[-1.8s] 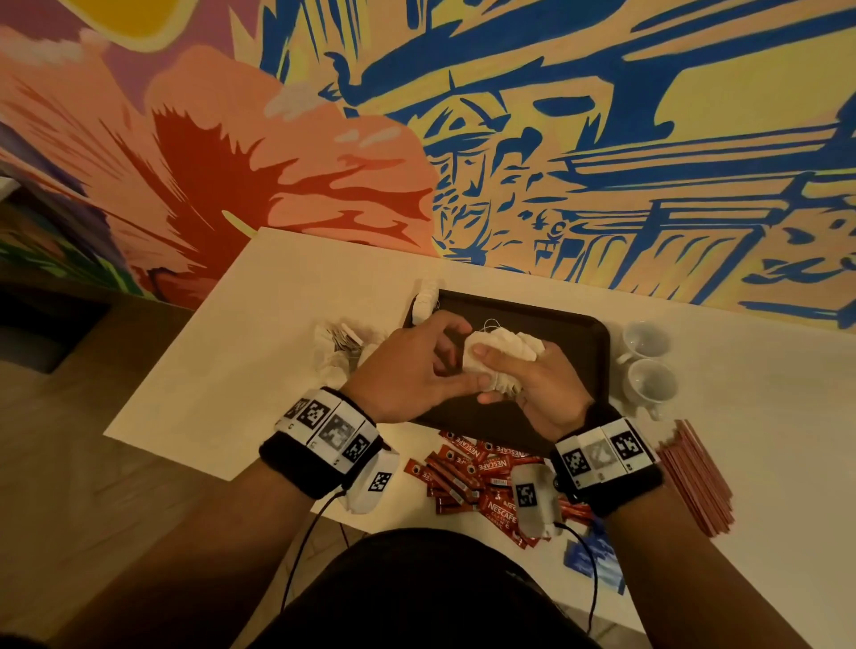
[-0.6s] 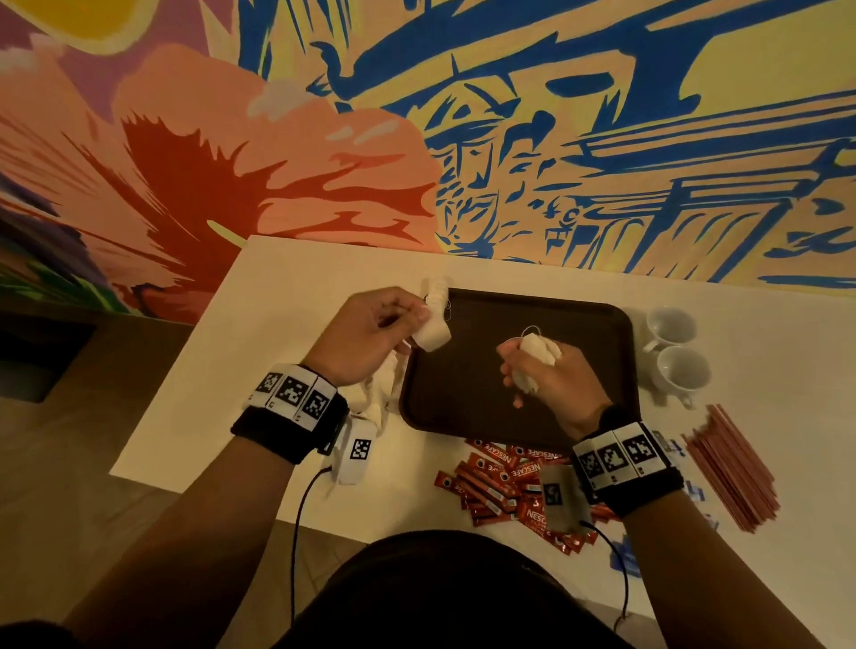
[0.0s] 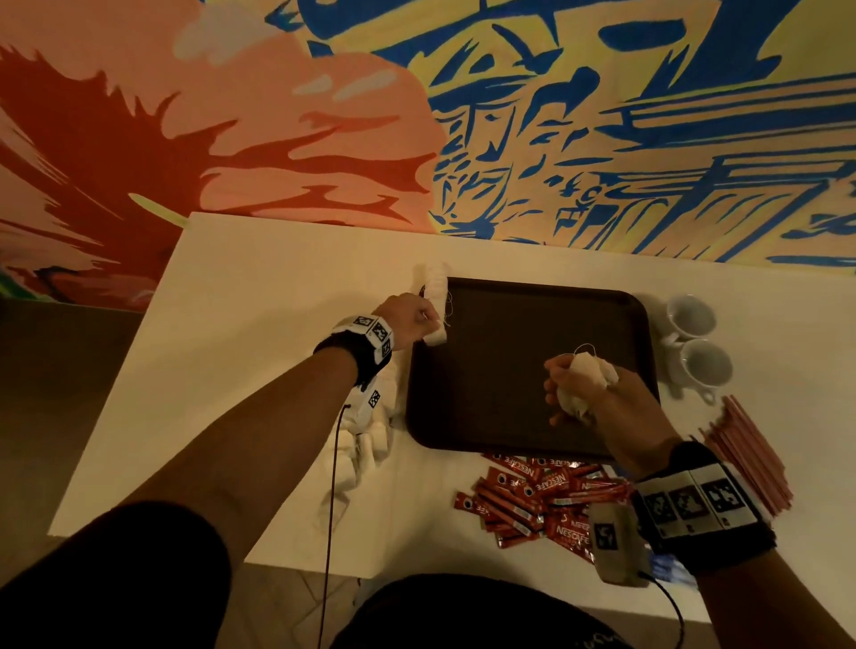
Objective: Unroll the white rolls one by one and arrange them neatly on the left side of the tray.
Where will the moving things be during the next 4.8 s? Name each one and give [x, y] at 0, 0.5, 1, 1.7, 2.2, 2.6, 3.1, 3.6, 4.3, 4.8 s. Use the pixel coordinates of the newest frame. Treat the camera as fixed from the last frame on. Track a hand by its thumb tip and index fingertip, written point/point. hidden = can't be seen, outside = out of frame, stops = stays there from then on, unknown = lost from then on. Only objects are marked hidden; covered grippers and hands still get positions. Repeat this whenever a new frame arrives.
bunch of white tea bags: [586, 380] [569, 404] [574, 406] [585, 397] [616, 402] [659, 432] [660, 414] [614, 361] [576, 352] [556, 362]
white tea bag roll: hidden hidden hidden hidden [569, 409] [592, 431] [583, 414] [436, 313] [432, 328] [433, 324]
left hand: [439, 323]/[436, 324] [430, 307]/[434, 303] [434, 324]/[431, 313] [446, 352]/[440, 336] [563, 414]/[558, 401] [578, 453]/[577, 433] [598, 438]/[567, 436] [449, 322]/[424, 331] [422, 328]/[425, 328] [426, 307]/[425, 296]
right hand: [560, 367]/[549, 366] [549, 396]/[534, 386] [553, 400]/[538, 388] [575, 388]/[545, 379] [582, 406]/[567, 387] [616, 426]/[598, 426] [606, 415]/[587, 410] [582, 346]/[561, 350] [549, 338]/[533, 345] [532, 346]/[515, 353]

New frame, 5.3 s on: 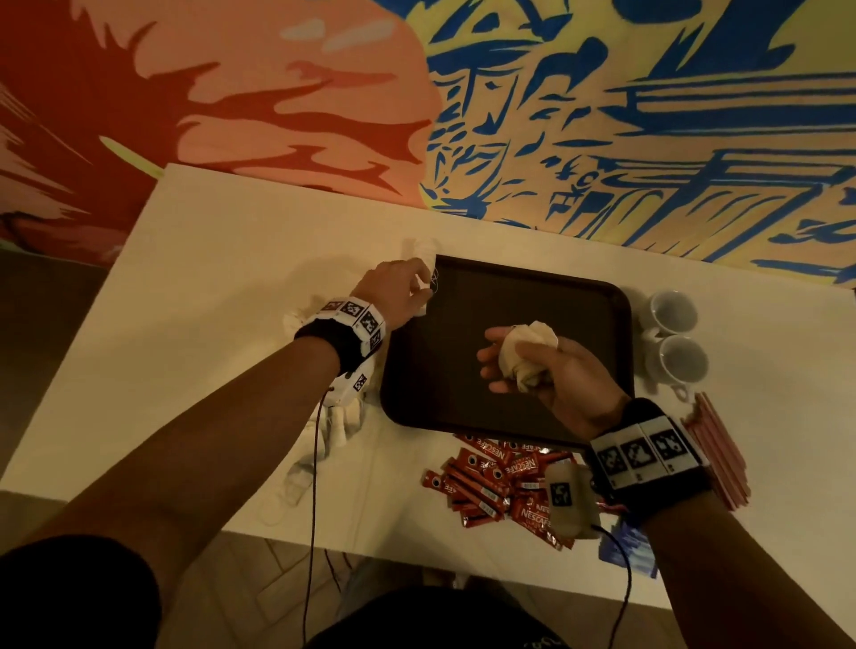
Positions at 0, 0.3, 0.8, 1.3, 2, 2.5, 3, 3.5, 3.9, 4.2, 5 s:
bunch of white tea bags: [527, 352] [541, 366] [582, 391] [596, 427] [550, 412] [561, 423] [583, 430] [558, 436] [550, 412] [558, 387] [645, 357]
white tea bag roll: hidden hidden [552, 394] [571, 451] [497, 415] [417, 326] [420, 320] [420, 320] [420, 320] [420, 320] hidden
left hand: [428, 289]/[426, 280] [500, 345]/[504, 330] [530, 369]/[524, 352] [543, 400]/[544, 393] [477, 370]/[478, 364] [406, 306]/[403, 304] [411, 293]/[411, 295] [407, 292]/[406, 279] [423, 293]/[414, 287] [477, 308]/[466, 290] [555, 360]/[546, 343]
right hand: [518, 341]/[489, 337] [523, 348]/[501, 348] [557, 367]/[537, 378] [561, 409]/[547, 409] [508, 414]/[504, 409] [547, 403]/[521, 408] [569, 408]/[538, 410] [546, 412]/[517, 407] [539, 406]/[512, 401] [538, 376]/[523, 384] [620, 329]/[597, 345]

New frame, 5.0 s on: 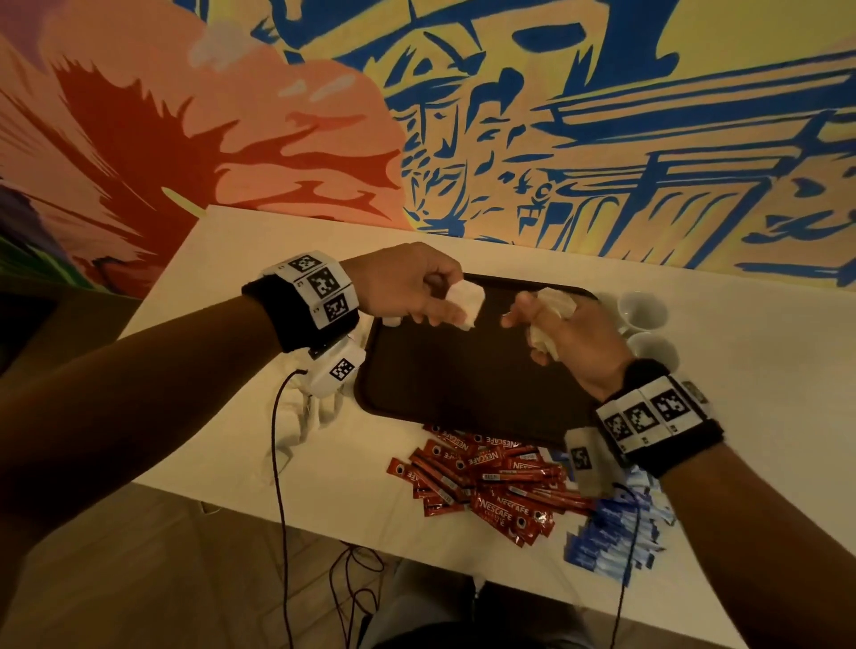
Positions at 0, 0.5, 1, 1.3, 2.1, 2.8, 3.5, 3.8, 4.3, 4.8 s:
bunch of white tea bags: [550, 318] [650, 291] [573, 282] [537, 265] [485, 287] [468, 333] [490, 375] [491, 367] [470, 313] [439, 296]
white tea bag roll: [464, 301] [379, 278] [389, 315] [391, 310] [389, 306] [389, 306] hidden hidden hidden hidden
white tea bag roll: hidden hidden hidden hidden hidden hidden hidden [439, 359] [408, 297] [389, 274]
left hand: [462, 319]/[458, 307] [379, 276]/[370, 279] [387, 316]/[388, 316] [393, 305]/[393, 297] [401, 325]/[392, 308] [412, 344]/[410, 328] [469, 406]/[452, 362] [426, 365]/[437, 351] [398, 303]/[412, 291] [352, 250]/[379, 254]
right hand: [520, 291]/[511, 313] [620, 269]/[611, 294] [552, 283]/[547, 275] [525, 255]/[503, 264] [474, 277]/[462, 283] [461, 323]/[438, 324] [460, 357]/[453, 376] [450, 363]/[438, 361] [448, 292]/[426, 302] [398, 293]/[402, 297]

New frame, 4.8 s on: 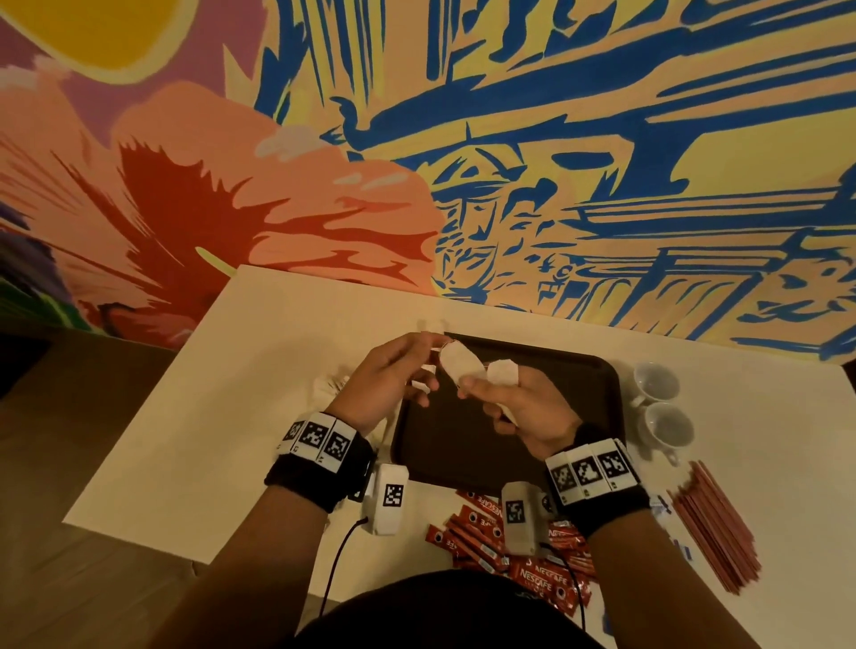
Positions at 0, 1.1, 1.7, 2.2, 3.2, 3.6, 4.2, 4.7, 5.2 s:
bunch of white tea bags: [503, 383] [506, 405] [506, 412] [504, 419] [506, 429] [495, 455] hidden hidden hidden
white tea bag roll: [460, 363] [415, 376] [418, 387] [421, 386] [421, 386] [421, 386] [421, 386] hidden hidden
white tea bag roll: hidden hidden hidden hidden hidden [477, 479] [467, 446] [463, 437] [451, 437]
white tea bag roll: hidden hidden hidden hidden hidden hidden [526, 463] [509, 440] [485, 441]
left hand: [430, 342]/[451, 344] [410, 369]/[410, 369] [418, 368]/[423, 368] [417, 396]/[415, 383] [433, 421]/[432, 411] [469, 470]/[468, 456] [452, 434]/[452, 426] [451, 426]/[451, 416] [444, 434]/[447, 434]
right hand: [467, 379]/[465, 380] [500, 398]/[479, 398] [499, 394]/[481, 398] [497, 400]/[479, 402] [506, 433]/[484, 425] [477, 465]/[470, 464] [507, 452]/[488, 443] [469, 445]/[468, 444] [446, 446]/[450, 454]

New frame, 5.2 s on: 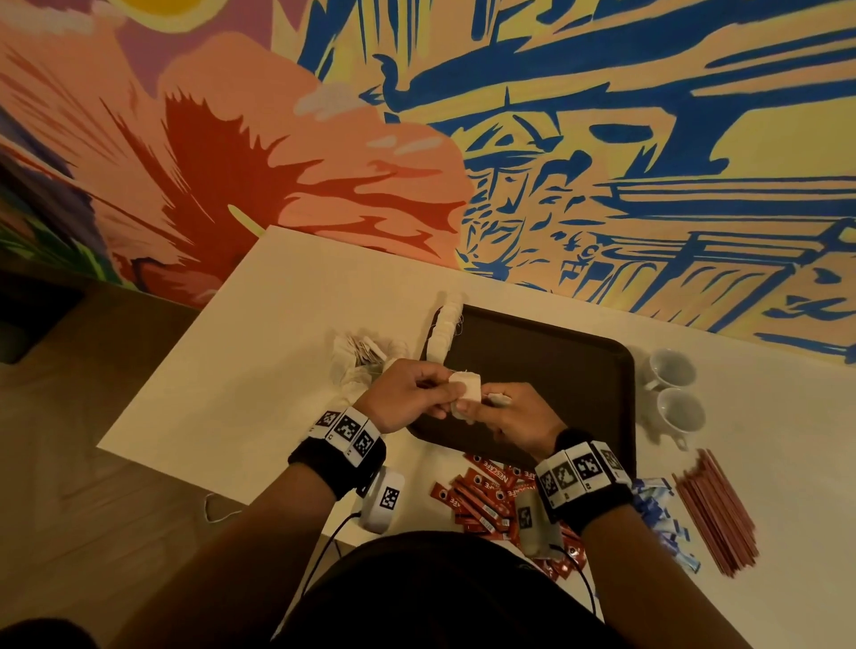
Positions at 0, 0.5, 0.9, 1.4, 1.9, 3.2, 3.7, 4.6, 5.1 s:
white tea bag roll: [465, 392] [422, 325] [428, 357] [435, 361] hidden hidden hidden hidden hidden
white tea bag roll: [498, 399] [513, 400] [525, 396] [523, 395] [517, 393] [518, 393] [518, 422] [445, 356] [439, 360]
left hand: [459, 388]/[462, 389] [419, 324]/[420, 324] [428, 353]/[430, 353] [430, 349]/[437, 350] [437, 367]/[434, 357] [514, 385]/[519, 378] [509, 410]/[513, 398] [444, 355]/[440, 350] unknown
right hand: [460, 400]/[463, 409] [497, 409]/[489, 390] [512, 403]/[494, 388] [512, 401]/[510, 384] [508, 402]/[505, 384] [521, 405]/[505, 394] [540, 428]/[522, 405] [530, 464]/[520, 456] unknown

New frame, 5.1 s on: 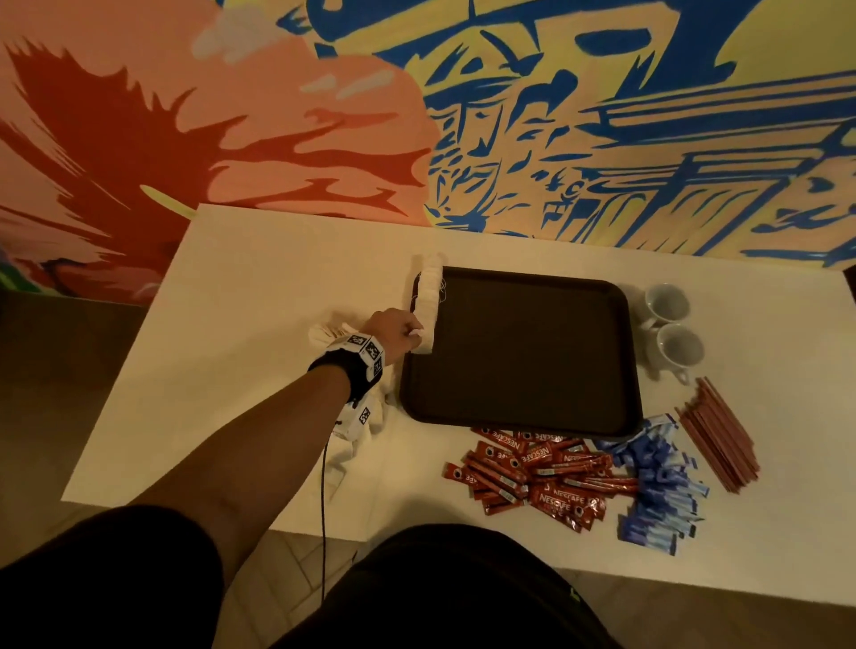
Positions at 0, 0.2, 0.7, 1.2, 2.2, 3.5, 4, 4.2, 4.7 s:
bunch of white tea bags: hidden hidden hidden [344, 400] hidden hidden [561, 453] [555, 433] [536, 386]

